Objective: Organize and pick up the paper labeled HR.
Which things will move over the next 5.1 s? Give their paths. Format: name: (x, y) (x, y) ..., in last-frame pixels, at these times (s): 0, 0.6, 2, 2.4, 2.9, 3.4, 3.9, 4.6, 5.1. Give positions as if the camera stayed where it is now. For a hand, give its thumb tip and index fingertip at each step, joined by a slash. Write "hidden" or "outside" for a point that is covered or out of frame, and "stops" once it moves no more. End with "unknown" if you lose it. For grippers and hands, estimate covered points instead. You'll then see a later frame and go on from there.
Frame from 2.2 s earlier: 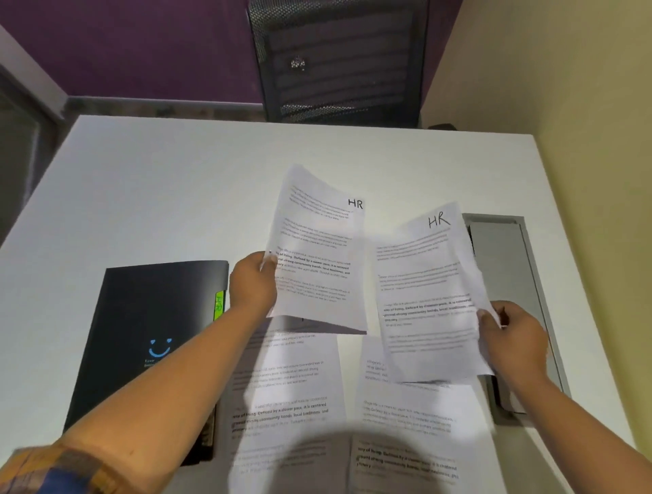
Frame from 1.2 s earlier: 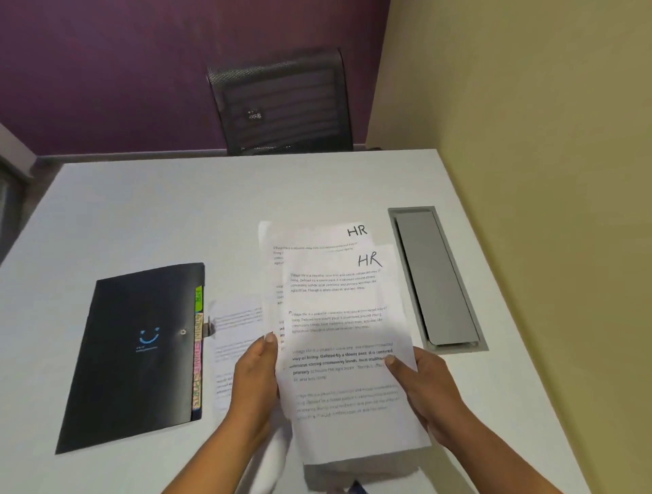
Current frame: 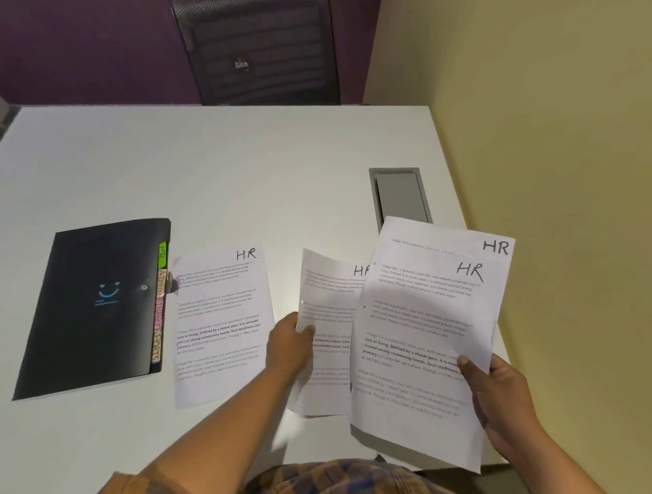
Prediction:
white paper labeled HR: (423, 351) (353, 344) (313, 323) (291, 306) (299, 291) (329, 251) (286, 290) (294, 281) (291, 286)
white paper labeled HR: (443, 238) (342, 233) (320, 206) (308, 206) (321, 172) (350, 169) hidden hidden hidden
white paper labeled HR: (332, 334) (286, 360) hidden hidden hidden hidden hidden hidden hidden
white paper labeled HR: (222, 326) (222, 326) (229, 308) (231, 266) (240, 237) (222, 252) hidden hidden hidden
left hand: (311, 327)/(314, 325) (263, 304)/(284, 315) (212, 352)/(225, 339) (201, 319)/(239, 331) (234, 331)/(247, 310) (236, 295)/(245, 280) (241, 282)/(247, 276) (250, 281)/(241, 270) (251, 308)/(249, 297)
right hand: (458, 358)/(454, 350) (383, 338)/(378, 327) (348, 321)/(341, 306) (331, 318)/(324, 301) (336, 312)/(329, 297) (330, 284)/(346, 271) (328, 282)/(325, 270) (319, 299)/(312, 288) (320, 314)/(317, 305)

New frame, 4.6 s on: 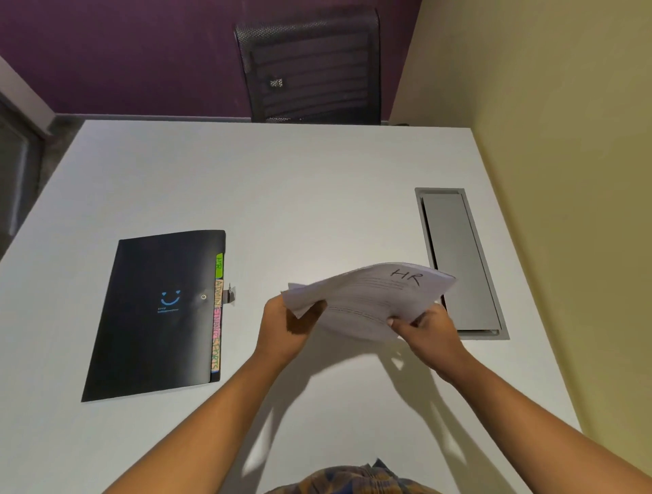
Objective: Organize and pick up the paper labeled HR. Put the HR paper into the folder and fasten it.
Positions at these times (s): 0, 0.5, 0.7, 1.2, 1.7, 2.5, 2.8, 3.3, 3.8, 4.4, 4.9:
white paper labeled HR: (369, 300) (357, 303) (349, 289) (312, 304) (326, 309) (324, 296) (337, 265) (340, 287) (322, 293) (313, 301) (325, 286)
black smiley folder: (160, 311) (160, 311) (160, 311) (160, 311) (156, 310) (153, 301) (214, 306) (245, 299) (251, 295) (271, 304) (282, 305)
left hand: (325, 299)/(323, 288) (318, 324)/(315, 313) (304, 318)/(304, 310) (259, 317)/(267, 324) (216, 345)/(175, 335) (184, 341)/(170, 328) (229, 344)/(222, 338) (266, 322)/(260, 340) (275, 324)/(277, 333) (300, 336)/(293, 319) (308, 328)/(312, 324)
right hand: (390, 319)/(386, 308) (386, 334)/(381, 323) (387, 331)/(379, 335) (357, 333)/(346, 334) (365, 338)/(358, 333) (367, 322)/(358, 315) (378, 302)/(370, 293) (385, 307)/(375, 301) (364, 301)/(357, 319) (319, 298)/(331, 263) (311, 330)/(327, 297)

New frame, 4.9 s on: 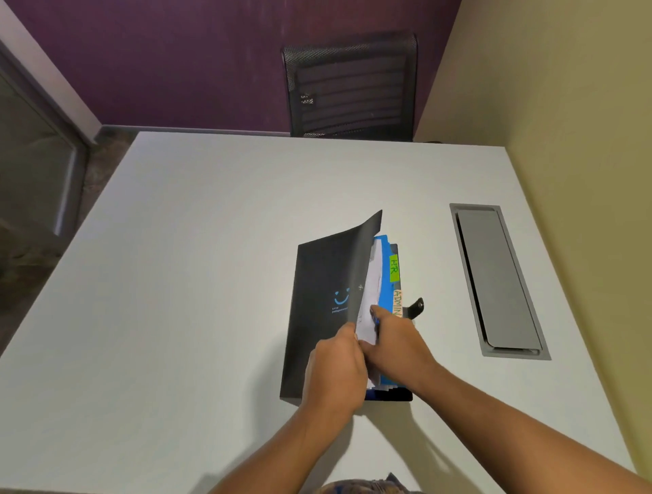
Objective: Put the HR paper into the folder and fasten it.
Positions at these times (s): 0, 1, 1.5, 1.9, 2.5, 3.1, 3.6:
black smiley folder: (331, 311) (350, 306) (355, 284) stops
left hand: (358, 335)/(359, 331) (351, 361)/(328, 304) (353, 347)/(335, 290) stops
right hand: (358, 338)/(371, 306) (429, 320)/(422, 323) (396, 296)/(408, 293) (388, 288)/(407, 290) (388, 297)/(398, 289) (384, 293)/(405, 292) (386, 292)/(405, 286)

